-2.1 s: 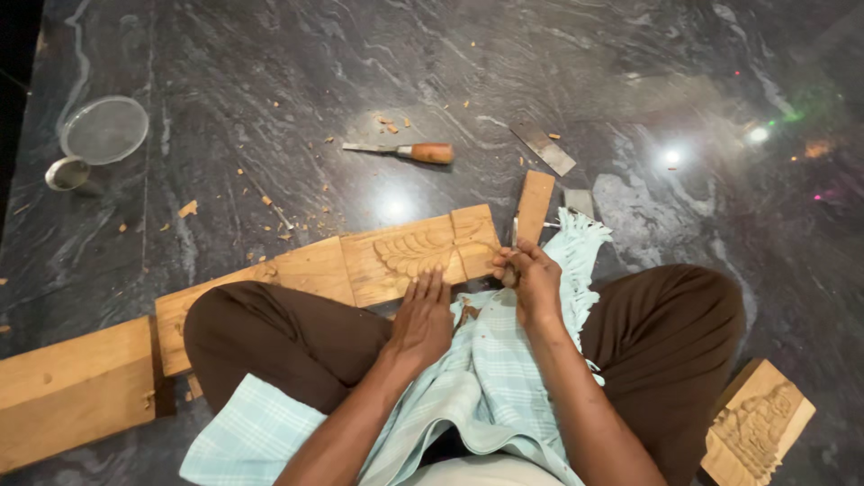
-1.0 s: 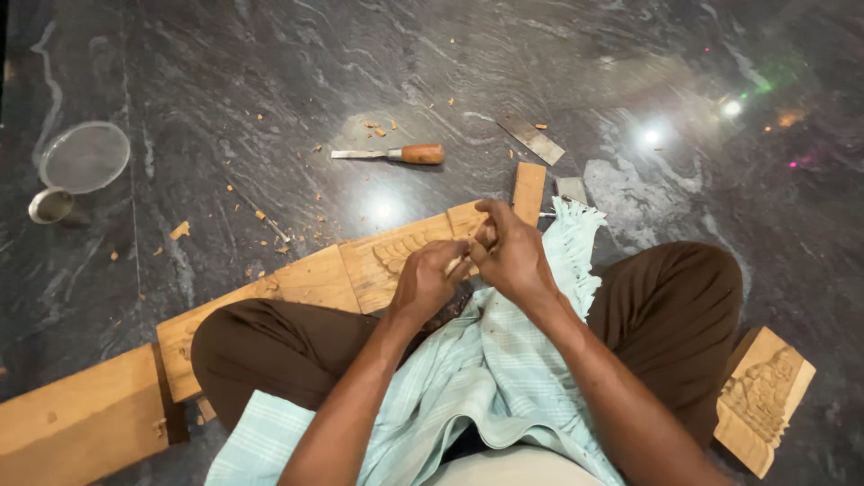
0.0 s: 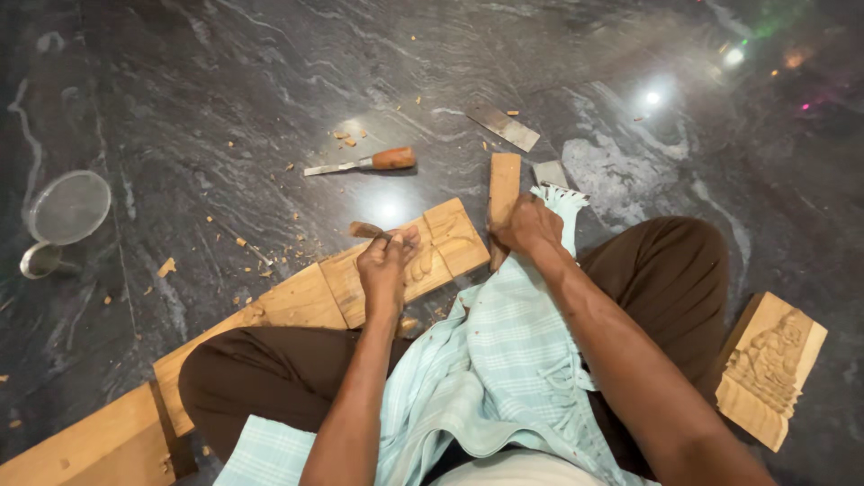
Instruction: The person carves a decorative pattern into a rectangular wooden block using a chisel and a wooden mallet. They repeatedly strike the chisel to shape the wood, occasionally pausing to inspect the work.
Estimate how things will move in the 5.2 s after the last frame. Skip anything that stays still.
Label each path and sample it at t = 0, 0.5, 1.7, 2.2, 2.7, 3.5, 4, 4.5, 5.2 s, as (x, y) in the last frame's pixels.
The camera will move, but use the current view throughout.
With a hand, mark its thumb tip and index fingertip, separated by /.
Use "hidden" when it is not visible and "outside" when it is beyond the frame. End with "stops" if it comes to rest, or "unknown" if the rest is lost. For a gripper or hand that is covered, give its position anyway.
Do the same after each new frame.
small brown-handled carving chisel: (373, 232) (384, 235) (399, 237) (402, 238) (405, 239) (404, 238) (403, 235) (410, 237) (391, 238)
wooden block mallet: (504, 203) (503, 202) (536, 215) (532, 218) (527, 219) (509, 188) (502, 182) (449, 210) (486, 193)
left hand: (399, 236)/(406, 234) (407, 238)/(414, 236) (417, 243)/(423, 241) (418, 248)/(425, 243) (422, 249)/(428, 246) (421, 249)/(427, 246) (423, 247)/(428, 244) (429, 249)/(429, 249) (419, 244)/(423, 241)
right hand: (490, 228)/(522, 204) (481, 230)/(514, 206) (518, 227)/(519, 232) (511, 229)/(514, 232) (506, 232)/(509, 232) (489, 245)/(511, 193) (490, 240)/(514, 180) (485, 231)/(458, 178) (500, 240)/(513, 179)

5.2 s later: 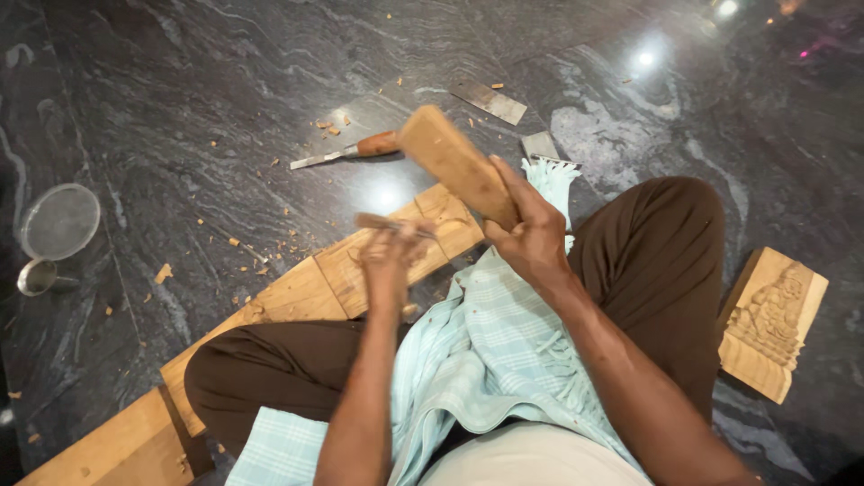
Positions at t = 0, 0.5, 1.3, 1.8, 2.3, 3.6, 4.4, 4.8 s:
small brown-handled carving chisel: (385, 225) (401, 223) (417, 227) (406, 223) (419, 226) (368, 228) (411, 230) (378, 229)
wooden block mallet: (459, 167) (486, 161) (441, 196) (501, 149) (445, 203) (493, 167) (448, 189) (472, 180)
left hand: (413, 230)/(417, 227) (420, 235)/(425, 232) (425, 237)/(424, 235) (423, 236)/(426, 232) (427, 239)/(426, 240) (395, 237)/(397, 231) (422, 246)/(425, 235) (400, 240)/(402, 233)
right hand: (490, 220)/(498, 157) (500, 220)/(519, 158) (492, 233)/(474, 179) (511, 210)/(539, 147) (493, 241)/(482, 185) (511, 222)/(532, 166) (489, 233)/(491, 176) (500, 231)/(512, 173)

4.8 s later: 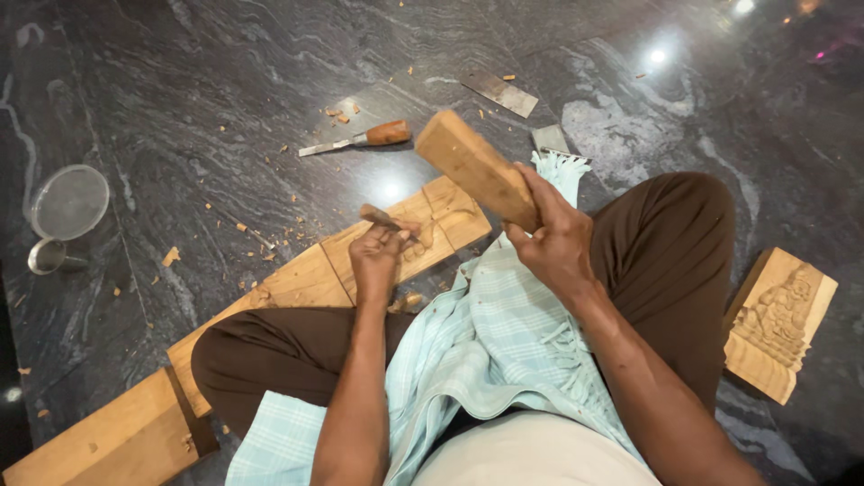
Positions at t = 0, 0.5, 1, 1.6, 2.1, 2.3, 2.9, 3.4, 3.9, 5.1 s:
small brown-handled carving chisel: (382, 219) (403, 221) (405, 224) (412, 239) (386, 223) (397, 222) (419, 230) (358, 223) (400, 218) (368, 224)
wooden block mallet: (479, 170) (473, 175) (461, 183) (432, 218) (475, 176) (467, 180) (442, 210) (486, 171) (470, 179) (468, 181)
left hand: (404, 230)/(406, 223) (416, 238)/(424, 230) (417, 240)/(428, 230) (423, 242)/(431, 235) (411, 235)/(413, 231) (418, 235)/(420, 230) (427, 235)/(423, 230) (391, 228)/(392, 226) (418, 235)/(420, 232) (397, 232)/(399, 227)
right hand: (506, 222)/(520, 163) (503, 223)/(513, 167) (493, 228)/(501, 171) (482, 236)/(459, 197) (495, 231)/(514, 168) (492, 233)/(506, 170) (496, 233)/(473, 189) (500, 227)/(521, 165) (492, 236)/(507, 172) (493, 231)/(506, 170)

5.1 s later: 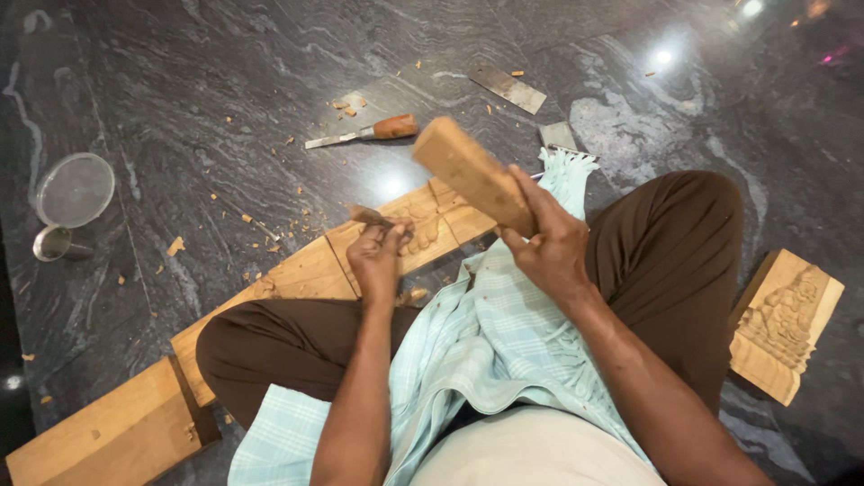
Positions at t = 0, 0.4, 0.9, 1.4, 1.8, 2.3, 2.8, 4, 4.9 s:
small brown-handled carving chisel: (373, 219) (401, 218) (419, 233) (396, 221) (399, 219) (409, 225) (405, 227) (398, 200) (389, 210)
wooden block mallet: (477, 177) (480, 170) (437, 211) (503, 157) (481, 168) (474, 164) (435, 211) (475, 187) (471, 188)
left hand: (402, 228)/(404, 223) (418, 236)/(424, 230) (422, 236)/(427, 226) (411, 239)/(417, 231) (411, 239)/(418, 231) (415, 242)/(425, 236) (409, 240)/(415, 235) (408, 223)/(414, 217) (407, 229)/(408, 224)
right hand: (500, 227)/(515, 166) (499, 226)/(519, 163) (498, 235)/(471, 194) (509, 220)/(534, 157) (493, 230)/(517, 166) (489, 225)/(513, 158) (491, 243)/(466, 193) (495, 245)/(511, 185) (490, 243)/(504, 181)

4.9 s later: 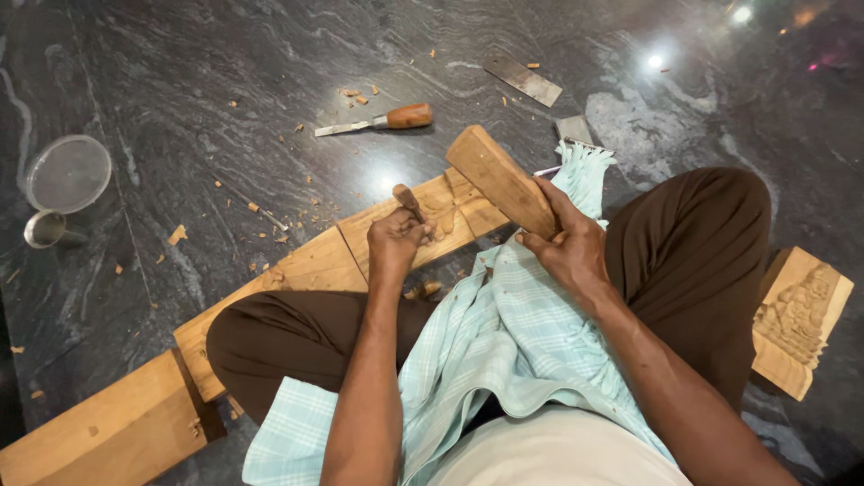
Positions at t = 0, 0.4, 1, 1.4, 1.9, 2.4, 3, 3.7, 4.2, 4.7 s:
small brown-handled carving chisel: (409, 204) (408, 203) (407, 204) (407, 203) (414, 205) (408, 203) (418, 205) (396, 204) (391, 197) (415, 201)
wooden block mallet: (502, 182) (502, 182) (500, 185) (499, 184) (437, 153) (473, 144) (479, 146) (489, 162) (493, 177) (493, 177)
right hand: (519, 238)/(537, 176) (517, 239)/(534, 176) (518, 242)/(534, 179) (516, 242)/(533, 177) (491, 182)/(463, 132) (506, 191)/(507, 126) (510, 199)/(517, 130) (510, 218)/(528, 152) (512, 237)/(528, 174) (510, 234)/(523, 170)

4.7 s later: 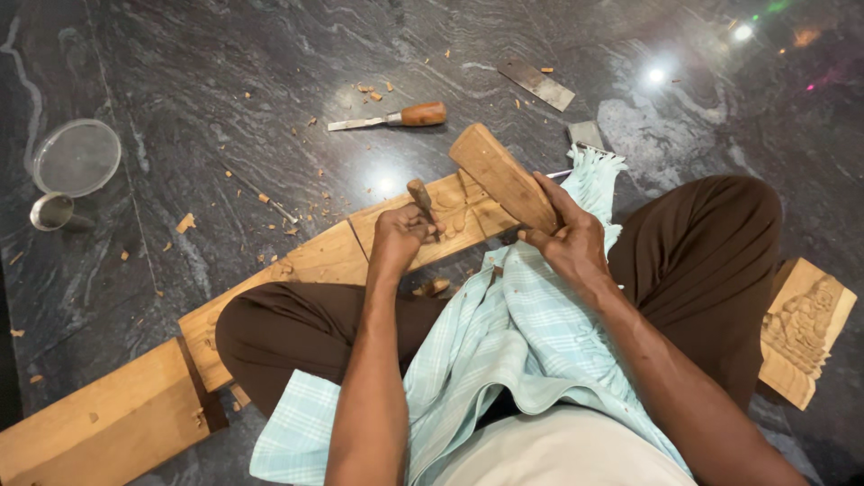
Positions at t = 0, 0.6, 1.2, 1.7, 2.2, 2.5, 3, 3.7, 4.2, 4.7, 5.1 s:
small brown-handled carving chisel: (423, 200) (436, 222) (418, 202) (442, 223) (331, 188) (353, 189) (315, 191) (373, 202) (370, 202) (358, 188) (462, 209)
wooden block mallet: (505, 178) (464, 204) (500, 179) (469, 202) (536, 162) (513, 170) (502, 184) (500, 137) (444, 116) (484, 139) (607, 174)
wooden block with leaf carving: (437, 219) (437, 219) (437, 219) (437, 219) (437, 219) (437, 219) (437, 219) (432, 200) (410, 198) (389, 204) (389, 204)
left hand: (430, 226)/(437, 220) (432, 231)/(443, 225) (420, 225)/(431, 218) (434, 231)/(446, 218) (356, 195)/(357, 188) (374, 200)/(376, 193) (336, 193)/(332, 189) (369, 215)/(368, 214) (368, 213)/(367, 209) (375, 180)/(370, 173) (512, 205)/(516, 196)
right hand: (520, 235)/(536, 171) (516, 240)/(501, 187) (521, 232)/(539, 168) (523, 234)/(502, 187) (539, 222)/(564, 161) (520, 229)/(538, 171) (511, 232)/(530, 193) (493, 174)/(512, 171) (444, 134)/(442, 140) (485, 167)/(486, 169) (588, 201)/(580, 202)

